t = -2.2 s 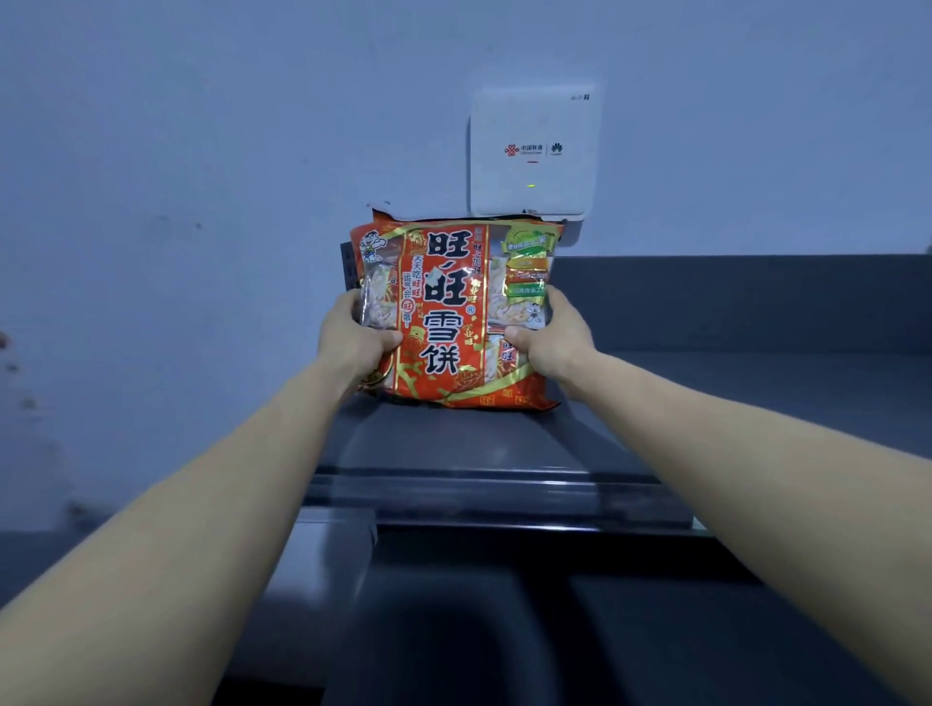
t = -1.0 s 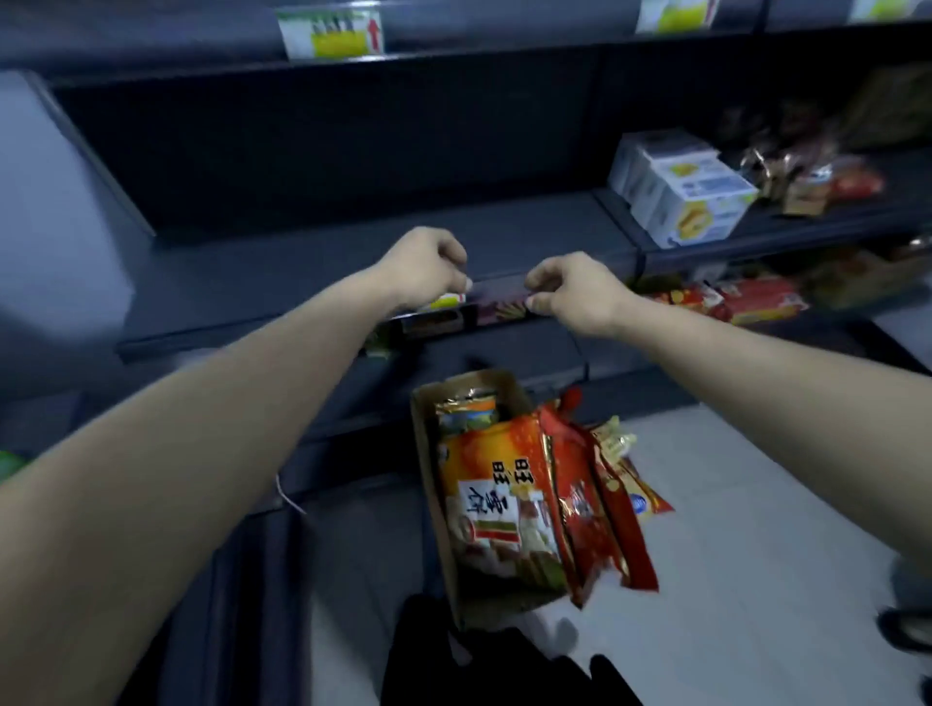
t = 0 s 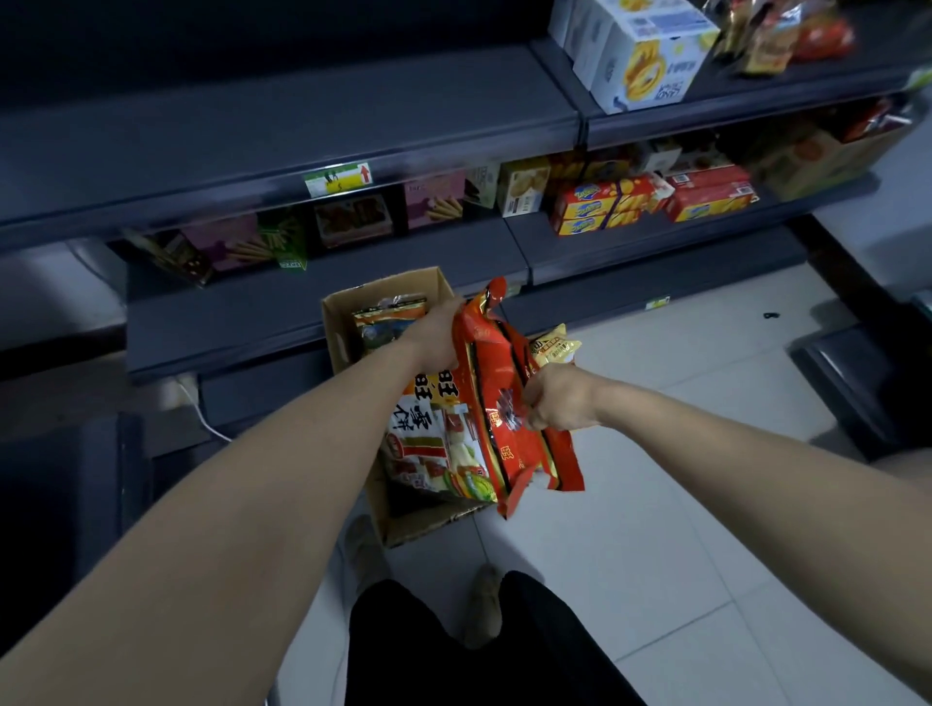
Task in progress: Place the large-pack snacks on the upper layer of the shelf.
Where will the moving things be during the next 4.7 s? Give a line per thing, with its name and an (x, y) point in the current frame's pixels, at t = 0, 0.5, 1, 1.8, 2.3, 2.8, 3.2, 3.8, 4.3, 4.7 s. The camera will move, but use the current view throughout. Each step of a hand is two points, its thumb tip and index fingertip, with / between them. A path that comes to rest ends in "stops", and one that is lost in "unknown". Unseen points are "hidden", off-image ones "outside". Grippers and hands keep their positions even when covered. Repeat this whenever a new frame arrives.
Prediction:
large orange rice cracker bag with handle: (463, 419) (441, 380) (380, 185) hidden hidden hidden outside outside hidden hidden
left hand: (467, 354)/(474, 316) (414, 305)/(417, 292) (208, 42)/(180, 52) outside unknown
right hand: (522, 419)/(531, 412) (507, 435)/(515, 392) (498, 152)/(484, 147) outside unknown

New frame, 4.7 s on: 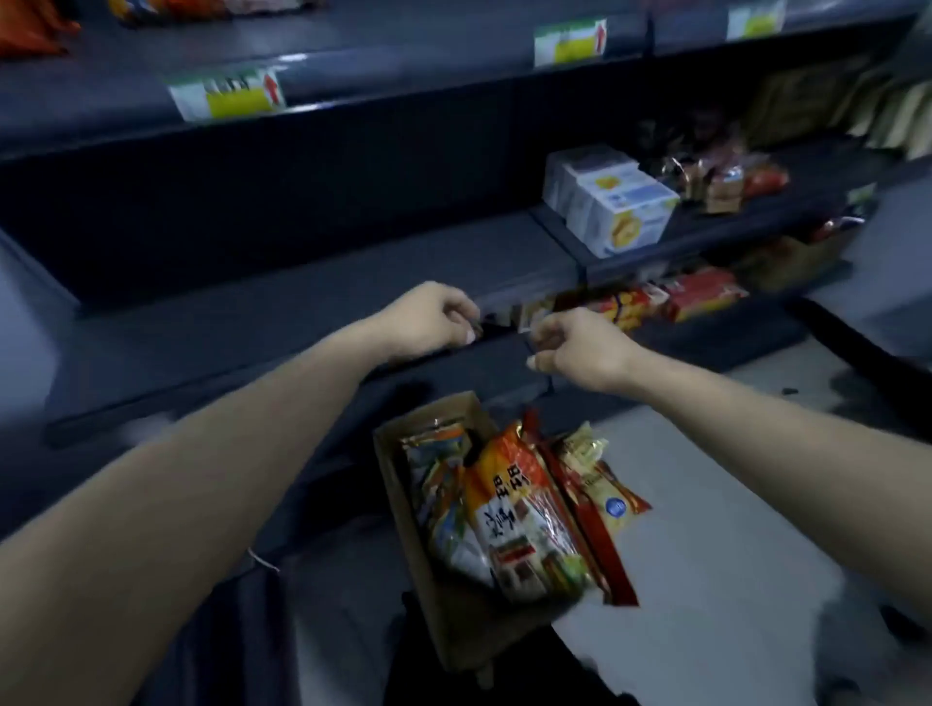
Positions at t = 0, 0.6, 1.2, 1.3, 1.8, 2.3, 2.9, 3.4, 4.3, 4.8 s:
large orange rice cracker bag with handle: (536, 517) (541, 511) (538, 504) (539, 488) (515, 326) outside outside outside outside outside
left hand: (468, 334)/(474, 321) (499, 482)/(496, 422) (504, 464)/(504, 434) (498, 448)/(499, 421) (415, 261)/(418, 256) outside outside outside outside (333, 154)/(333, 130)
right hand: (525, 361)/(531, 339) (585, 565)/(605, 516) (601, 561)/(594, 561) (603, 529)/(597, 527) (610, 272)/(615, 267) (501, 33)/(507, 1) outside outside outside (397, 172)/(398, 137)

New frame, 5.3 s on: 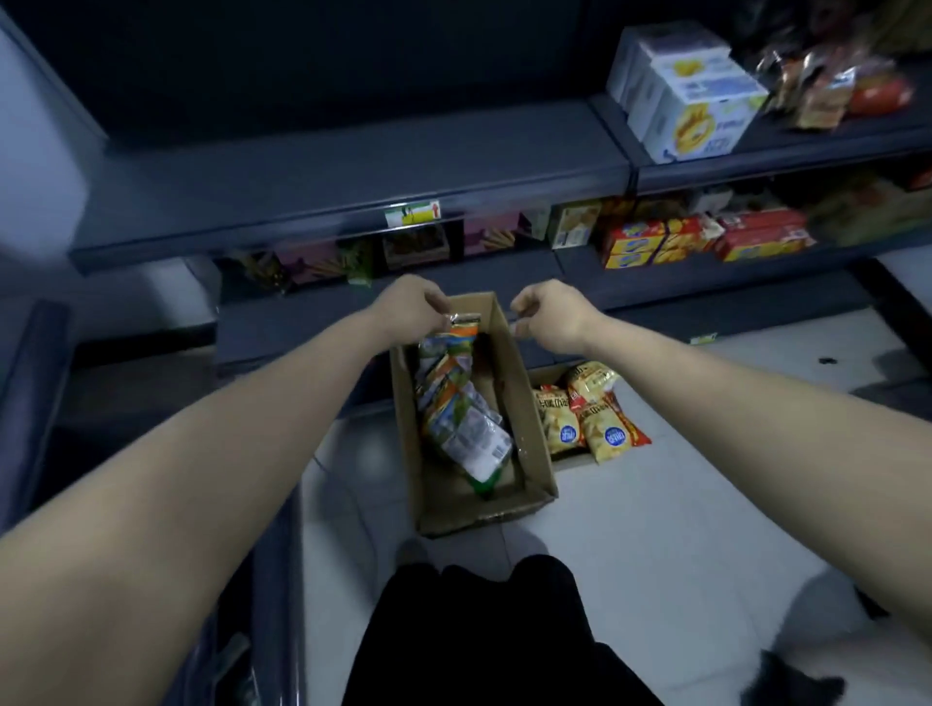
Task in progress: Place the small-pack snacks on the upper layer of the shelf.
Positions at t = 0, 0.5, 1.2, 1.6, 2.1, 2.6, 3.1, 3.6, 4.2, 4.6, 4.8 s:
small orange and green cracker pack: (456, 336) (456, 336) (447, 334) (445, 335) (460, 264) (476, 65) outside outside outside outside outside
left hand: (446, 323)/(448, 314) (421, 371)/(427, 368) (426, 341)/(418, 337) (422, 338)/(428, 339) (445, 240)/(449, 241) (438, 84)/(371, 90) outside outside outside outside outside
right hand: (512, 328)/(517, 320) (487, 368)/(491, 352) (462, 340)/(463, 339) (450, 337)/(457, 326) (451, 303)/(445, 260) (505, 86)/(486, 53) outside outside outside outside outside

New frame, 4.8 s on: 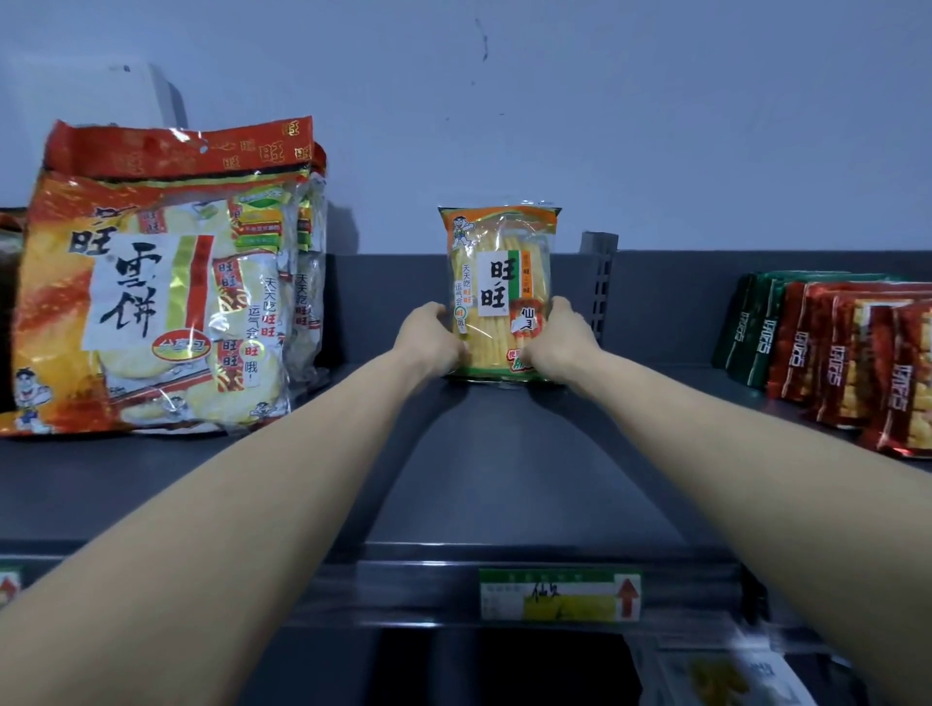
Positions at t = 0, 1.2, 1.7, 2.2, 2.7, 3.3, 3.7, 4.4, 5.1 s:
small orange and green cracker pack: outside outside outside outside outside outside outside (351, 486) (522, 310)
left hand: (466, 353)/(445, 313) outside outside outside outside outside outside (261, 548)/(272, 474) (488, 341)/(475, 323)
right hand: (527, 348)/(545, 312) outside outside outside outside outside outside (439, 526)/(482, 426) (565, 357)/(572, 302)

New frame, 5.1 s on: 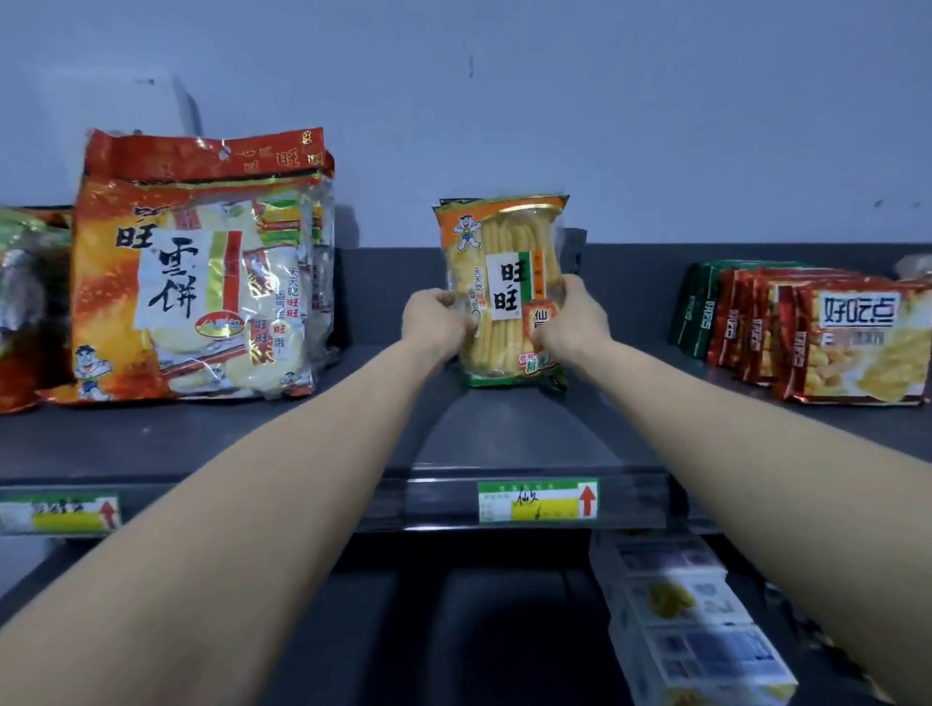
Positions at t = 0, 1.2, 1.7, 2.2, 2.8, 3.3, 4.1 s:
small orange and green cracker pack: (505, 291) (441, 447) stops
small orange and green cracker pack: outside outside outside outside outside outside (253, 692)
left hand: (478, 318)/(467, 305) (294, 665)/(308, 644) outside outside outside outside outside
right hand: (541, 330)/(546, 286) (368, 694)/(344, 647) outside outside outside outside outside

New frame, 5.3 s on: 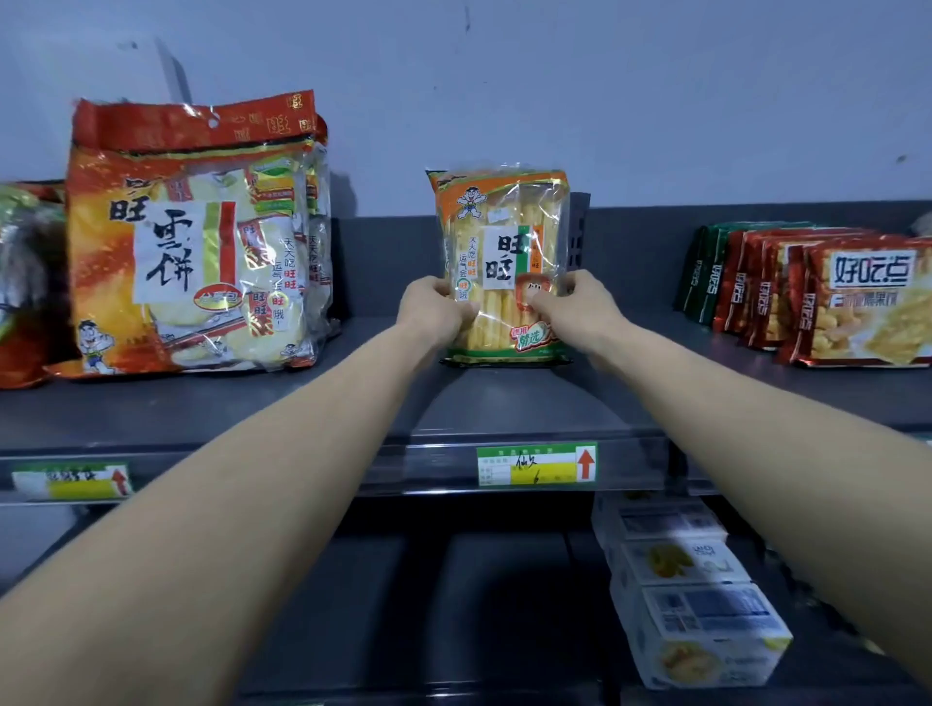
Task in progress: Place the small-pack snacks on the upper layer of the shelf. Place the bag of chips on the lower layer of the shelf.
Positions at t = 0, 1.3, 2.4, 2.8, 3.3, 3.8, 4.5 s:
left hand: (478, 306)/(466, 292) outside outside outside outside outside outside
right hand: (530, 288)/(550, 283) outside outside outside outside outside outside

